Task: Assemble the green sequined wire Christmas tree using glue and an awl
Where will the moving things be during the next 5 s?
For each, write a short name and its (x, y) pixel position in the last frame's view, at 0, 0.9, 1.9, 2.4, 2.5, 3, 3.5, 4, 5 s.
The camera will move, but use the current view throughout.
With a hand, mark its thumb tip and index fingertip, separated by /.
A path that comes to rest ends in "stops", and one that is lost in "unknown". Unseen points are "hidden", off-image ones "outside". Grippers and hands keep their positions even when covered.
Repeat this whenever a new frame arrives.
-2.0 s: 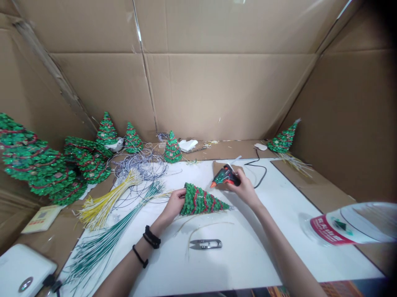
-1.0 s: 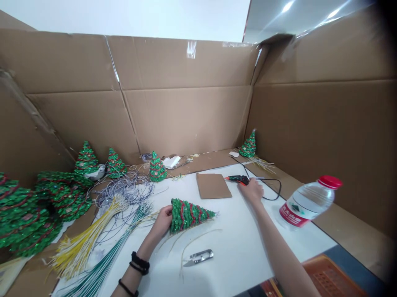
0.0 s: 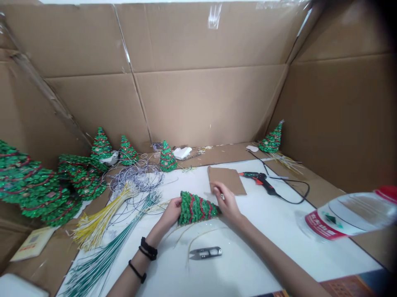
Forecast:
wooden-handled awl: (221, 196) (214, 203) (233, 209) (228, 203) (226, 203) (224, 199) (214, 189) (207, 188) (203, 192)
left hand: (191, 208)/(194, 205) (194, 206)/(196, 206) (187, 200)/(190, 207) (192, 208)/(195, 206) (192, 207)/(195, 205) (195, 208)/(195, 207) (196, 205)/(198, 203) (185, 202)/(189, 209) (187, 203)/(193, 203)
right hand: (217, 189)/(212, 184) (207, 198)/(202, 194) (216, 198)/(214, 206) (219, 191)/(214, 211) (217, 192)/(214, 211) (209, 194)/(209, 205) (203, 189)/(205, 201) (197, 188)/(202, 199) (193, 193)/(199, 203)

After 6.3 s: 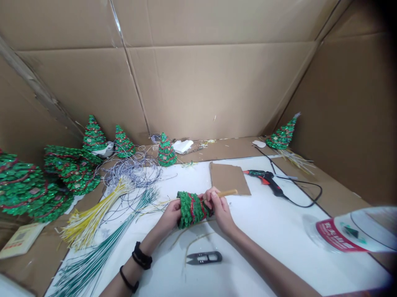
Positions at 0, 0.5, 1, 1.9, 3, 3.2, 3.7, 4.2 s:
green sequined wire Christmas tree: (194, 210) (194, 209) (193, 211) (190, 210) (192, 214) (193, 217) (197, 231) (202, 241)
wooden-handled awl: (225, 194) (223, 199) (213, 189) (213, 194) (214, 198) (214, 197) (221, 194) (221, 193)
right hand: (212, 191)/(210, 203) (209, 196)/(207, 208) (201, 190)/(204, 202) (201, 194)/(203, 206) (201, 196)/(202, 208) (201, 196)/(202, 207) (209, 195)/(209, 207) (208, 197)/(206, 204)

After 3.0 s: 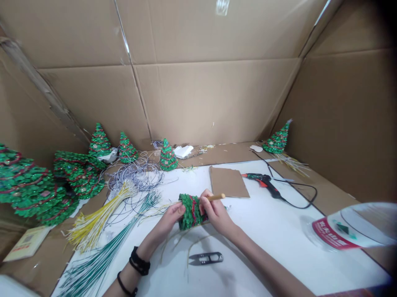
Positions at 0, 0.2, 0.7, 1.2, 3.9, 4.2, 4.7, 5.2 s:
green sequined wire Christmas tree: (194, 211) (195, 215) (199, 227) (203, 235) (207, 238) stops
wooden-handled awl: (214, 198) (213, 197) (220, 194) (220, 193) (185, 251) (190, 230) (208, 209) (229, 211)
pale yellow wire strand: (197, 242) (197, 242) (197, 242) (197, 242) hidden hidden (197, 217) (205, 233)
left hand: (188, 206)/(195, 209) (187, 206)/(193, 212) (187, 206)/(179, 217) (153, 195)/(152, 185) unknown
right hand: (202, 197)/(203, 209) (202, 196)/(203, 208) (209, 195)/(209, 207) (208, 197)/(206, 204) (194, 250)/(193, 247) (197, 230)/(190, 227) (202, 213)/(200, 212) (211, 210)/(204, 210)

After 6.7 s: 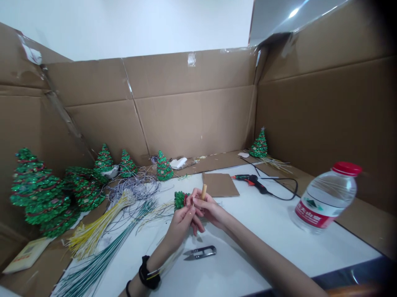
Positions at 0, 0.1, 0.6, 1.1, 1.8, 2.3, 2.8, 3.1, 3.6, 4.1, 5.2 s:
green sequined wire Christmas tree: (182, 200) (182, 200) (182, 200) (182, 200) (182, 200) (182, 200) (182, 200) (182, 200) (195, 201) (192, 198) (187, 207)
wooden-handled awl: (203, 193) (208, 190) (234, 178) (237, 177) (198, 218) (197, 217) (211, 192) (209, 193) (209, 191) (203, 194) (199, 201)
pale yellow wire strand: (190, 208) (193, 205) (210, 196) (210, 191) (211, 187) (210, 197) (227, 189) (230, 191) (232, 190) (227, 193) hidden
left hand: (195, 206)/(200, 216) (196, 205)/(199, 216) (203, 212)/(207, 224) (201, 212)/(206, 222) (191, 208)/(195, 211) (183, 204)/(184, 213) (176, 210)/(170, 222) (178, 208)/(175, 217) (176, 198)/(179, 202) (184, 203)/(183, 196) (186, 208)/(188, 200)
right hand: (193, 197)/(195, 200) (197, 191)/(199, 194) (222, 173)/(221, 170) (224, 172)/(224, 167) (192, 206)/(185, 202) (191, 203)/(191, 209) (206, 184)/(204, 187) (202, 186)/(201, 189) (203, 186)/(202, 189) (203, 192)/(199, 194) (196, 199)/(193, 202)

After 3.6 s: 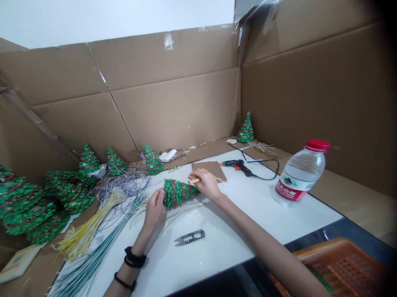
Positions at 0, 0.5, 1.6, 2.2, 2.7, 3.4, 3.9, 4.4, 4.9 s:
green sequined wire Christmas tree: (179, 192) (177, 190) (172, 199) (166, 201) (159, 205) (159, 207) (159, 208) (158, 207) (166, 202)
wooden-handled awl: (195, 181) (191, 184) (186, 191) (178, 193) (177, 196) (176, 196) (177, 199) (179, 202) (204, 196)
pale yellow wire strand: (217, 177) (213, 180) hidden hidden hidden hidden hidden hidden (179, 203)
left hand: (164, 192)/(167, 194) (172, 195)/(172, 189) (173, 199)/(176, 192) (173, 202)/(173, 195) (171, 206)/(170, 199) (171, 206)/(171, 201) (170, 207)/(170, 201) (169, 207)/(173, 199) (170, 202)/(172, 199)
right hand: (190, 177)/(189, 179) (190, 182)/(187, 185) (183, 190)/(180, 193) (177, 193)/(174, 195) (178, 195)/(175, 197) (175, 195)/(174, 198) (175, 195)/(175, 199) (175, 195)/(178, 199) (189, 186)/(187, 197)

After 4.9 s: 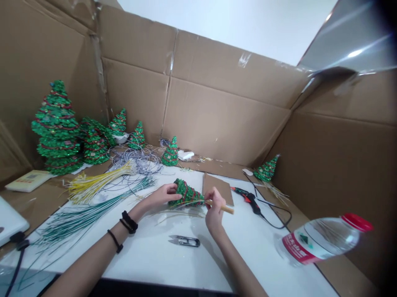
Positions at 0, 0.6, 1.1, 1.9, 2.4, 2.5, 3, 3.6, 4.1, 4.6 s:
wooden-handled awl: (225, 208) (215, 196) (205, 182) (199, 191) (198, 181) (198, 179) (209, 190) (195, 190) (208, 187) (201, 194)
pale yellow wire strand: (195, 202) (195, 203) hidden hidden hidden hidden hidden hidden (191, 206) (189, 208)
left hand: (183, 197)/(183, 194) (186, 199)/(184, 176) (186, 199)/(186, 181) (185, 199)/(186, 183) (185, 199)/(186, 182) (185, 199)/(186, 181) (186, 200)/(186, 184) stops
right hand: (213, 192)/(205, 201) (204, 184)/(201, 196) (194, 179)/(192, 190) (203, 182)/(195, 191) (188, 183)/(194, 189) (190, 180)/(197, 189) (197, 183)/(200, 191) (195, 175)/(190, 190) (196, 179)/(200, 194) (205, 182)/(200, 193)

